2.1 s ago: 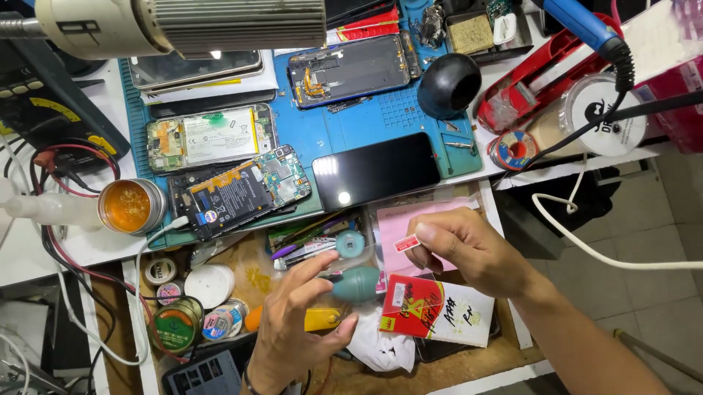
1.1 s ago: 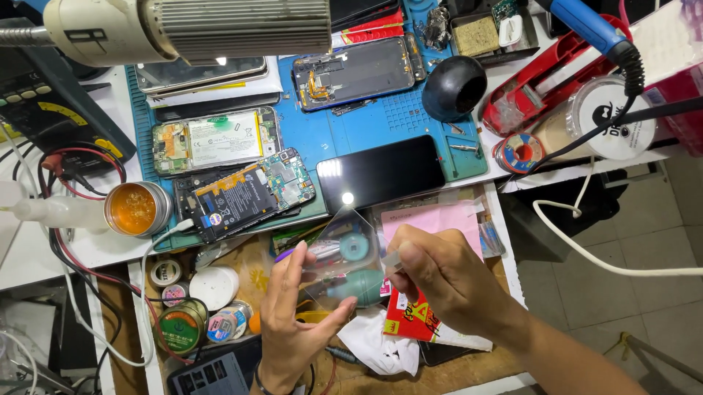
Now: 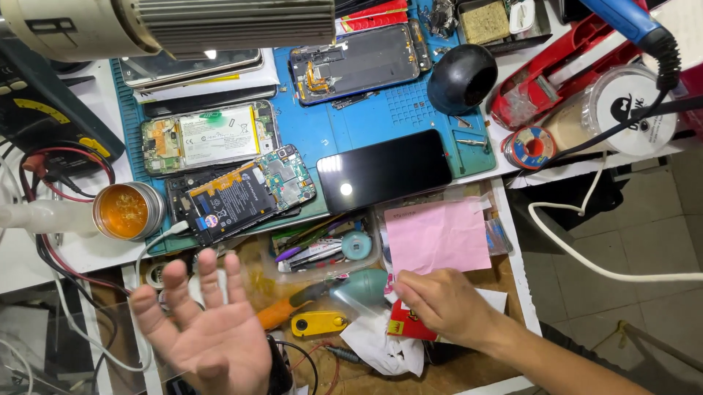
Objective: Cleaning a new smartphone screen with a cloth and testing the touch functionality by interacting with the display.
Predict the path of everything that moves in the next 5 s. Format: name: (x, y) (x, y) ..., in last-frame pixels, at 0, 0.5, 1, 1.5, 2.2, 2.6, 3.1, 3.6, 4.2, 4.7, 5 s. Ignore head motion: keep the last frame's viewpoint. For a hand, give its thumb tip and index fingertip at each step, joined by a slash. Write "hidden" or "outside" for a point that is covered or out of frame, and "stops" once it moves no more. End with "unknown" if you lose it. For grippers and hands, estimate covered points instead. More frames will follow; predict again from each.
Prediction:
clear glass screen protector: (165, 346) (288, 251) (291, 255) (291, 254) (313, 268) (362, 273) (372, 266) (382, 203) (387, 172) (386, 161) (387, 161)
clear backing film with pull tab: (412, 327) (429, 335) (429, 335) (429, 335) (429, 335) (429, 335) (429, 335) (429, 335) (429, 335) hidden hidden
left hand: (213, 365)/(145, 289) (289, 282)/(224, 255) (300, 284)/(242, 252) (300, 284)/(242, 251) (321, 300)/(250, 250) (363, 313)/(332, 261) (346, 308)/(304, 240) (335, 263)/(287, 182) (354, 223)/(333, 137) (353, 213)/(335, 132) (353, 215)/(338, 127)
right hand: (395, 293)/(411, 304) (422, 231)/(431, 209) (405, 200)/(394, 148) (406, 196)/(392, 150) (449, 231)/(441, 220) (451, 267)/(464, 289) (455, 254)/(457, 277) (462, 213)/(460, 238) (483, 167)/(474, 171) (480, 166)/(476, 159) (478, 166)/(474, 159)

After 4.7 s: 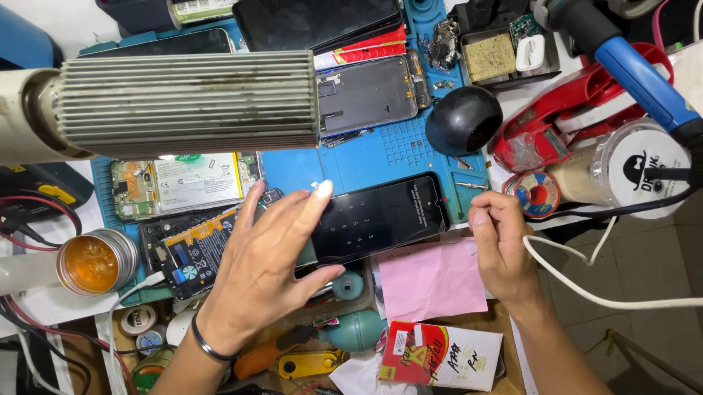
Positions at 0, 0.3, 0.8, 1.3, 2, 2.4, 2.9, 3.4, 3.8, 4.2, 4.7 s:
left hand: (343, 269)/(324, 191) (344, 269)/(327, 184) (341, 274)/(330, 180) stops
right hand: (480, 215)/(475, 205) (478, 214)/(474, 204) (478, 217)/(473, 204) (477, 219)/(471, 202) (466, 239)/(443, 219) (464, 241)/(442, 220) (465, 238)/(439, 219) (464, 239)/(438, 218) (465, 239)/(439, 217) (468, 235)/(445, 212) (466, 241)/(441, 216)

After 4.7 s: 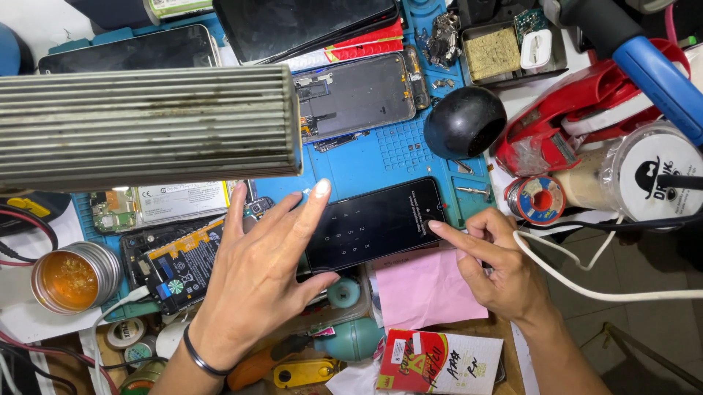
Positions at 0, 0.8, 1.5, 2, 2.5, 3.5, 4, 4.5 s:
right hand: (465, 248)/(439, 223) (390, 268)/(380, 223) (394, 256)/(370, 220) (395, 256)/(371, 217) (397, 271)/(404, 220) (489, 237)/(473, 210) stops

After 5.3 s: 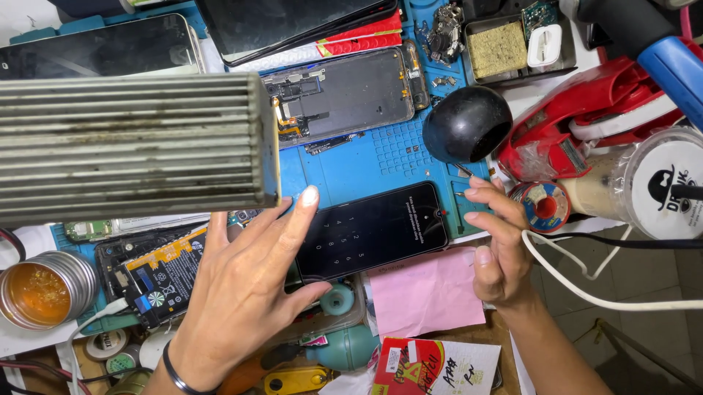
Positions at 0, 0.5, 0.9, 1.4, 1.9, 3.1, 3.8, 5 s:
right hand: (489, 248)/(472, 220) (486, 247)/(474, 218) (488, 248)/(472, 221) (488, 248)/(472, 222) (496, 255)/(450, 223) (478, 258)/(430, 233) (457, 275)/(420, 236) (462, 278)/(421, 237)

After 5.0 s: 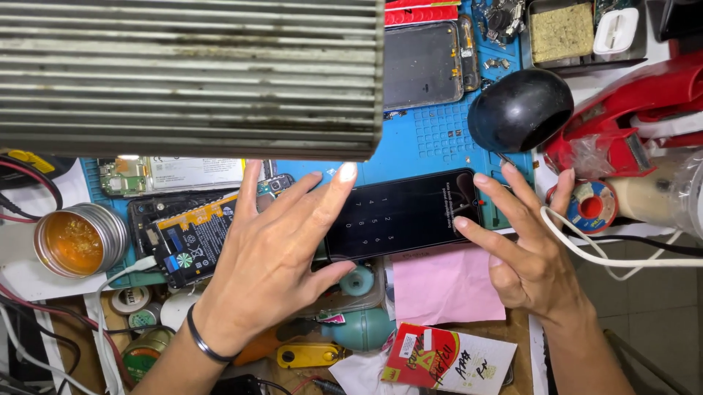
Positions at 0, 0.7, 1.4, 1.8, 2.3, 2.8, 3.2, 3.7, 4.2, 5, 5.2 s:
right hand: (498, 270)/(454, 225) (499, 254)/(456, 225) (496, 257)/(458, 227) (488, 251)/(459, 226) (490, 250)/(457, 217) (493, 235)/(461, 185) (491, 232)/(455, 185) (503, 234)/(460, 187) (521, 257)/(491, 219) (495, 256)/(480, 213) (447, 249)/(494, 195)

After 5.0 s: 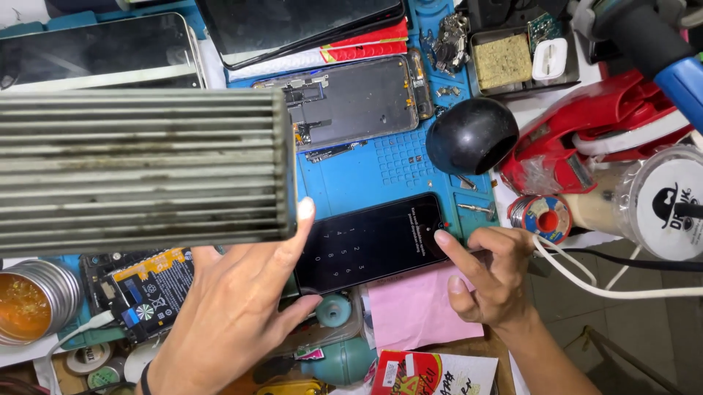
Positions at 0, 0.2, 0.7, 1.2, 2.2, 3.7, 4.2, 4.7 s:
left hand: (310, 299)/(303, 209) (311, 297)/(305, 206) (313, 299)/(306, 206) (309, 281)/(323, 259) (306, 286)/(315, 249) (308, 287)/(304, 256) (312, 290)/(300, 244) (281, 283)/(296, 246)
right hand: (461, 276)/(443, 235) (416, 272)/(454, 218) (427, 276)/(438, 191) (419, 268)/(463, 233) (421, 266)/(466, 233) (416, 263)/(465, 234) (418, 266)/(464, 234) (419, 270)/(466, 237)

